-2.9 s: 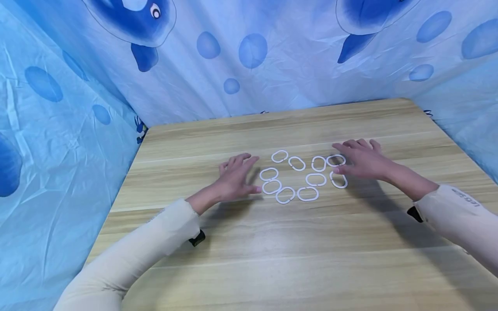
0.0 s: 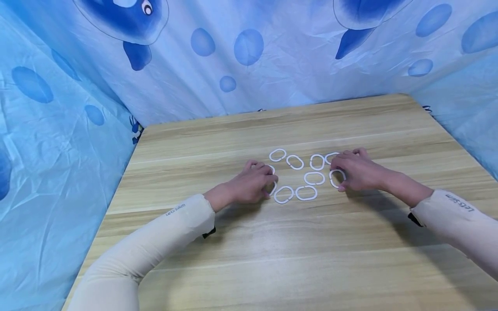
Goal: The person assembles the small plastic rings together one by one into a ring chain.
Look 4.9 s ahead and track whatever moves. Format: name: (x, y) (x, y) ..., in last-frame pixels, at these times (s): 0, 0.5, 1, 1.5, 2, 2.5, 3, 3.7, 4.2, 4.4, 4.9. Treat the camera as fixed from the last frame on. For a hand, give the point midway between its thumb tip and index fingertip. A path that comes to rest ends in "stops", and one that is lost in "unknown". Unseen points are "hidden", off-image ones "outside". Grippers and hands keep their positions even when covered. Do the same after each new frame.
white plastic ring: (269, 187) (268, 188) (267, 190) (266, 190) (265, 191) (267, 178) (271, 165) (273, 153) stops
white plastic ring: (338, 179) (337, 180) (337, 179) (337, 179) (336, 179) (331, 172) (318, 162) (299, 160) (287, 163) stops
left hand: (268, 191) (269, 193) (267, 196) (267, 195) (262, 196) (268, 179) (270, 161) (271, 151) stops
right hand: (335, 182) (332, 182) (333, 183) (332, 183) (332, 183) (326, 172) (314, 161) (296, 160) (282, 164) stops

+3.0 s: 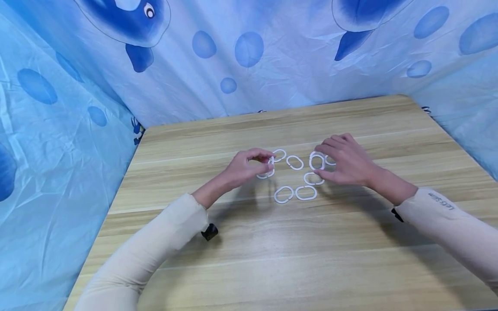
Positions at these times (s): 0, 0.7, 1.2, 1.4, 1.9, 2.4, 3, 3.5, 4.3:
white plastic ring: (271, 165) (272, 153) (272, 153) (274, 154) (276, 154) (277, 154) (276, 155) (281, 161) (279, 165)
white plastic ring: (317, 162) (299, 160) (286, 163) (285, 162) (286, 162) (285, 161) (283, 160) (281, 157) (282, 154)
left hand: (270, 161) (270, 151) (270, 149) (270, 149) (270, 148) (268, 147) (266, 147) (273, 154) (272, 158)
right hand: (313, 161) (295, 160) (281, 163) (280, 163) (281, 162) (281, 160) (280, 159) (277, 158) (279, 154)

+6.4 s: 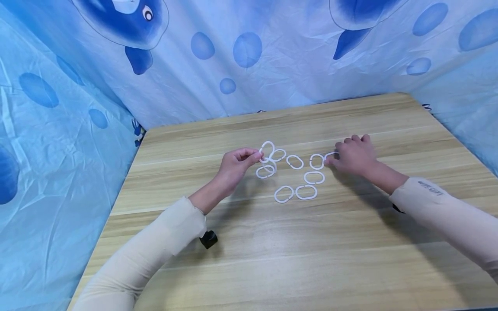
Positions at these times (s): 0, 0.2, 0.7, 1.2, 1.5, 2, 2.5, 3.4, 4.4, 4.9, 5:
white plastic ring: (267, 151) (266, 152) (267, 152) (267, 152) (268, 152) (269, 154) (271, 155) (272, 159) stops
white plastic ring: (332, 158) (332, 158) (332, 159) (332, 159) (328, 156) (324, 149) (307, 143) (272, 143) (270, 156) stops
right hand: (332, 160) (331, 162) (331, 160) (331, 158) (326, 155) (319, 147) (302, 143) (269, 145) (265, 157) stops

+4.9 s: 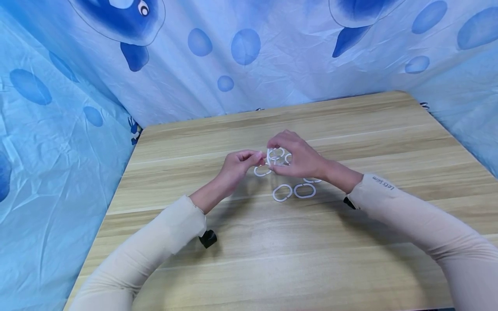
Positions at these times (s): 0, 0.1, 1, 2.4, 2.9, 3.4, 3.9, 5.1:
white plastic ring: (314, 160) (314, 160) (314, 160) (315, 159) (315, 160) (314, 161) (311, 151) (282, 155)
right hand: (265, 158) (265, 159) (285, 141) (308, 158) (308, 161) (308, 160) (304, 151) (280, 156)

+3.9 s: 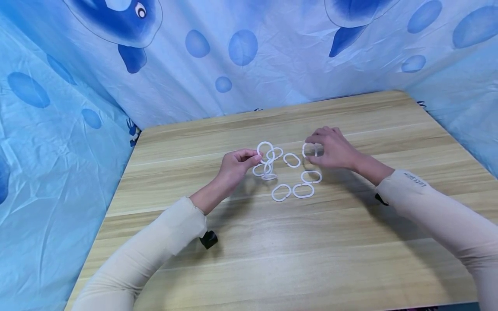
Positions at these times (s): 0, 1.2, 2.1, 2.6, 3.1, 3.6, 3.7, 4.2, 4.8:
white plastic ring: (268, 167) (271, 169) (272, 168) hidden hidden hidden hidden (271, 174) (271, 177)
white plastic ring: (265, 152) (268, 155) (269, 160) (269, 163) (271, 166) (271, 167) (271, 167) (269, 169) (266, 169)
white plastic ring: (310, 150) (281, 155) (277, 159) (272, 160) (275, 163) (275, 164) (275, 164) (272, 163) (268, 157)
left hand: (257, 156) (259, 158) (258, 157) (261, 160) (265, 162) (265, 163) (265, 163) (262, 162) (256, 160)
right hand: (303, 151) (278, 156) (273, 159) (270, 164) (268, 165) (267, 165) (267, 165) (274, 157) (304, 157)

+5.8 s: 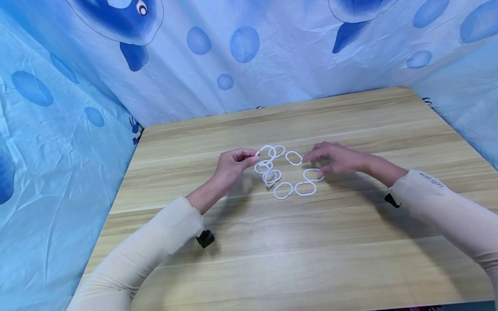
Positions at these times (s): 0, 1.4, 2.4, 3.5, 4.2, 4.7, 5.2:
white plastic ring: (266, 154) (268, 156) (270, 157) (273, 160) stops
white plastic ring: (314, 175) (317, 173) (314, 159) (297, 146) (275, 150) (274, 152) (277, 158)
left hand: (254, 157) (255, 158) (258, 160) (262, 161) (263, 162) (264, 163) (258, 160)
right hand: (308, 170) (311, 177) (307, 160) (290, 147) (269, 153) (268, 155) (274, 160)

